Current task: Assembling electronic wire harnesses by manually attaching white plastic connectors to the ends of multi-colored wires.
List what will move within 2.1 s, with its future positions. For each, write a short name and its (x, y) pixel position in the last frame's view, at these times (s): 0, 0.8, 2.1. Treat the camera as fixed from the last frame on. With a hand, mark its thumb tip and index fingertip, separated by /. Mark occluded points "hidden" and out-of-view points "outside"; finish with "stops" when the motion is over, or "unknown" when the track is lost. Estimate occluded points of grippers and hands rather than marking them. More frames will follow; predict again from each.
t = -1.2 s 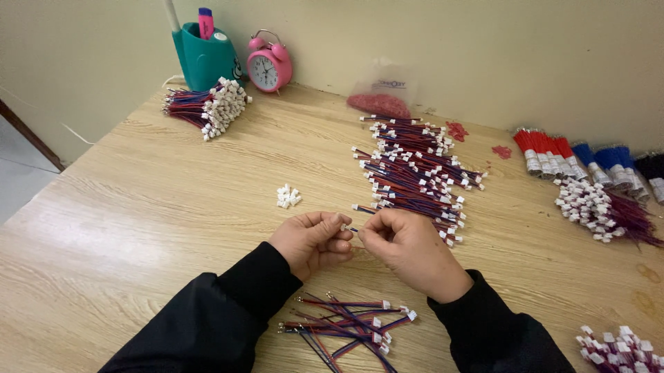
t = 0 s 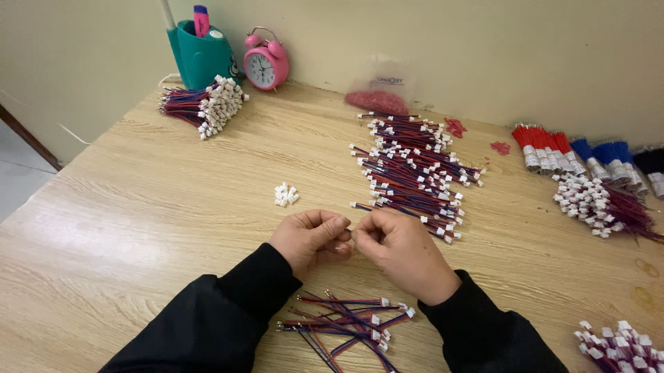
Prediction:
red and blue wire harness: (355, 232) (364, 230) (370, 226)
left hand: (345, 218)/(346, 224) (336, 210)/(338, 209) (340, 218)/(341, 212)

